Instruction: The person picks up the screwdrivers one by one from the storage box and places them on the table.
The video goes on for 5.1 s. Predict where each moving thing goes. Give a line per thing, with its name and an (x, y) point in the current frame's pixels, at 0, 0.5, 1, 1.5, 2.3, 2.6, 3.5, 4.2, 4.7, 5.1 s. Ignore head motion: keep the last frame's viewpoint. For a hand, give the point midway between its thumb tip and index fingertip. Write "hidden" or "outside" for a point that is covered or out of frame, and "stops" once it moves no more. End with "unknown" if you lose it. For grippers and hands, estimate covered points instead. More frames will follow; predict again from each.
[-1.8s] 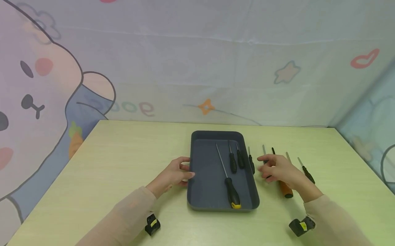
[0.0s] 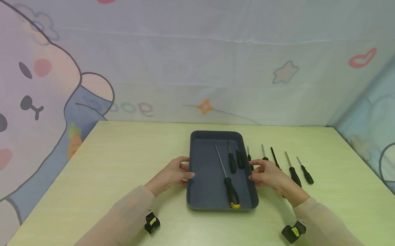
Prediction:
long black and yellow screwdriver: (226, 177) (226, 177) (226, 177) (226, 177) (226, 177) (226, 177) (226, 177) (220, 177) (224, 172) (222, 165)
left hand: (192, 164) (188, 158) (195, 154) (207, 160) (221, 157) (222, 157) (221, 159) (217, 157) (222, 157) (223, 151)

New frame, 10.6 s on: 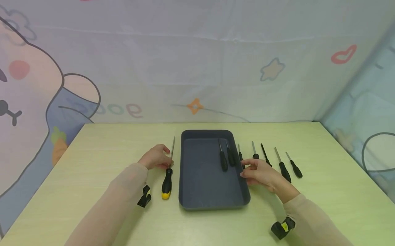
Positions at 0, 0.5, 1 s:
left hand: (172, 156) (171, 148) (174, 141)

